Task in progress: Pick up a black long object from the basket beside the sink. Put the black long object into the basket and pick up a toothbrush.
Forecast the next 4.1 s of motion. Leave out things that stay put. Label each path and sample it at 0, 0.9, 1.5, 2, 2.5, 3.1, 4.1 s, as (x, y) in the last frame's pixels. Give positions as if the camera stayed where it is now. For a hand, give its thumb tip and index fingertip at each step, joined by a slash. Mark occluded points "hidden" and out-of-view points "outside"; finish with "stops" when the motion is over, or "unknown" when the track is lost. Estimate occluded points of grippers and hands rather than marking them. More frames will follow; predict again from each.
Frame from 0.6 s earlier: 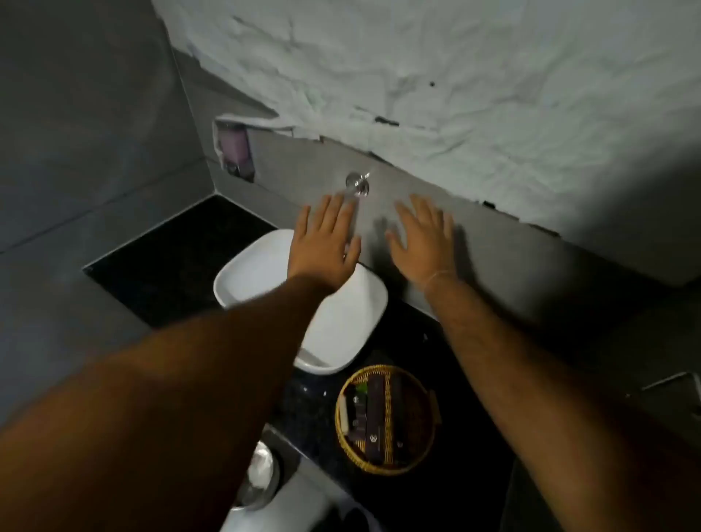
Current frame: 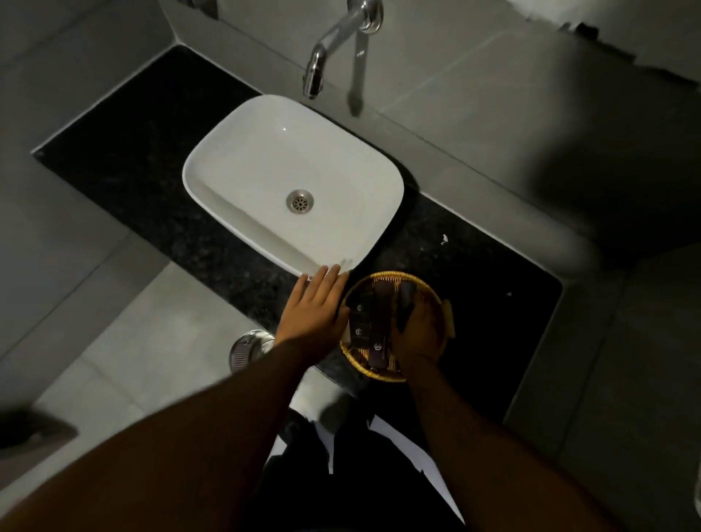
long black box: (405, 305) (389, 295) (382, 300) (373, 279) (346, 276) (319, 256) (351, 282)
left hand: (347, 305)/(341, 274) (386, 270)/(369, 275) (372, 281)/(365, 261) (379, 278)/(376, 285) (390, 292)/(392, 258) (347, 283)/(348, 267) (370, 276)/(374, 251)
right hand: (393, 317)/(419, 299) (383, 308)/(386, 295) (377, 314)/(380, 314) (367, 302)/(364, 299) (414, 218)/(379, 245) (356, 302)/(345, 314) (352, 306)/(341, 320)

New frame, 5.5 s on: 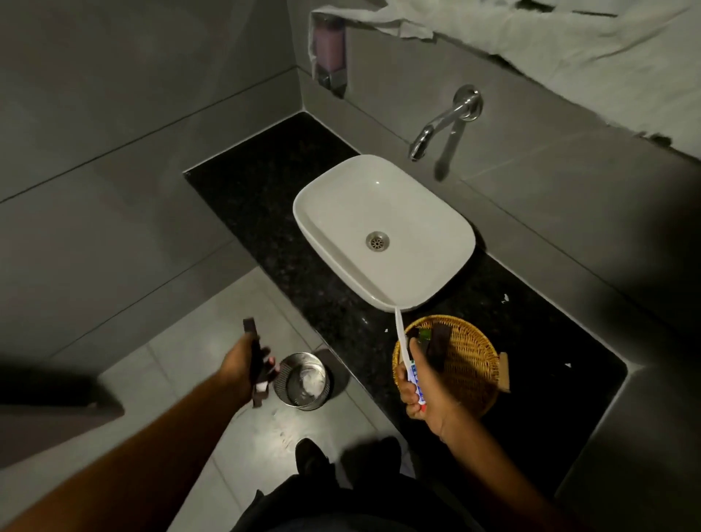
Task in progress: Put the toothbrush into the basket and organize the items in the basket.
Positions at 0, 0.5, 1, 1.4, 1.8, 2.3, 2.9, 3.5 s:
long black box: (255, 361) (281, 368) (300, 373) (300, 373) hidden hidden hidden hidden
white toothbrush: (404, 349) (387, 351) (371, 353) (393, 382) (435, 379) (459, 373) (457, 377) (448, 365)
small toothpaste tube: (416, 387) hidden hidden hidden (485, 425) (483, 402) (480, 381) (464, 365)

